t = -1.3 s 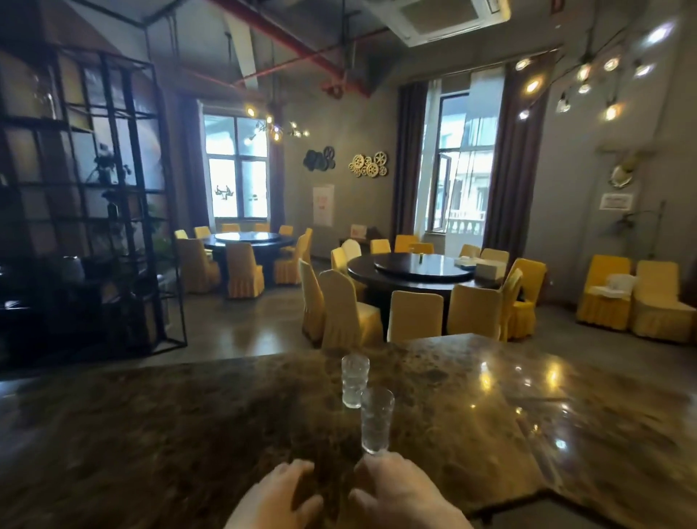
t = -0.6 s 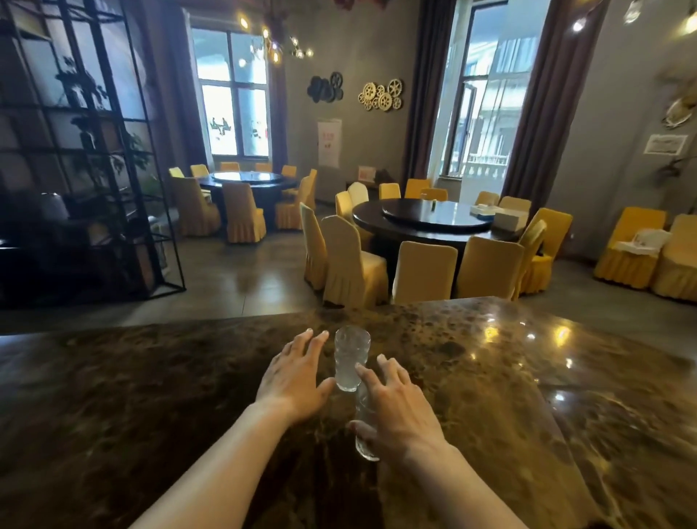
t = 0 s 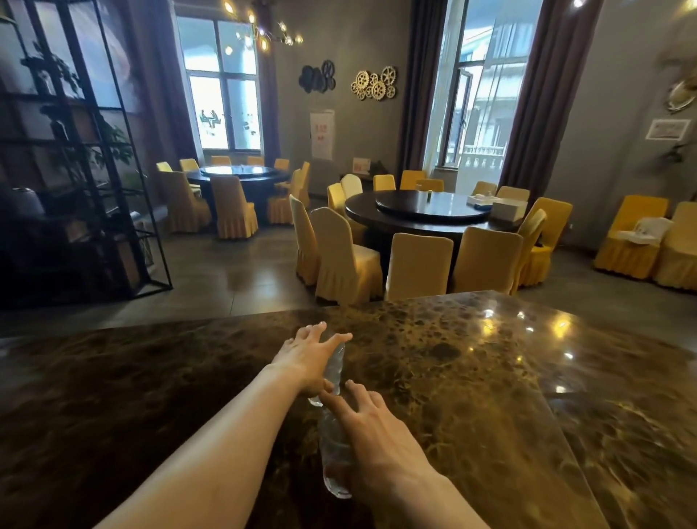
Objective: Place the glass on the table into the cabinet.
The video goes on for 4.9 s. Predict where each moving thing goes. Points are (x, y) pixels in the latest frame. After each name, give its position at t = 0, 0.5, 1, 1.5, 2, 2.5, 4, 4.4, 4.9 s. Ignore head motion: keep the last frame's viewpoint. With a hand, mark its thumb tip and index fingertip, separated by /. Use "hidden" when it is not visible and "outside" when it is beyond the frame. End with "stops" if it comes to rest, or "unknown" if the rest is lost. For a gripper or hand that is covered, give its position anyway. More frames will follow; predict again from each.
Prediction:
tall textured clear glass: (330, 373) (271, 406) outside hidden outside outside outside outside outside
tall textured clear glass: (338, 453) (342, 485) outside outside outside outside outside outside outside
left hand: (330, 385)/(350, 330) (276, 426)/(286, 364) outside unknown
right hand: (332, 464)/(319, 382) (335, 501)/(325, 418) outside unknown

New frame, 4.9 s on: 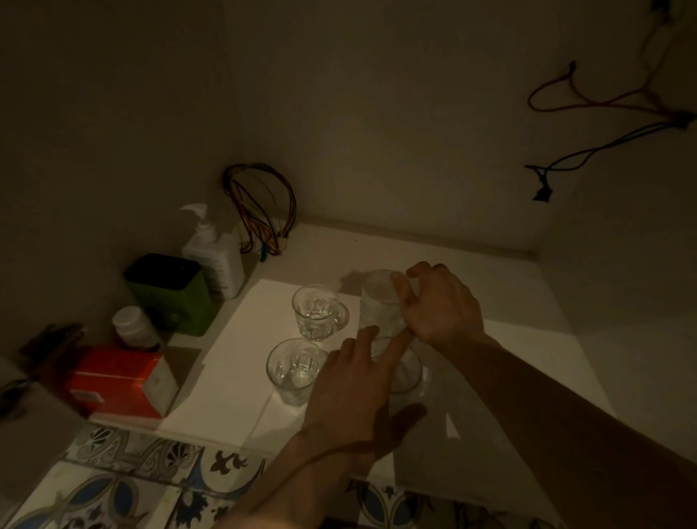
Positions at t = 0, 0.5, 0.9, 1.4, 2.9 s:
left hand: (428, 403)/(413, 320) (489, 465)/(456, 340) unknown
right hand: (396, 270)/(408, 273) (476, 334)/(482, 326) unknown

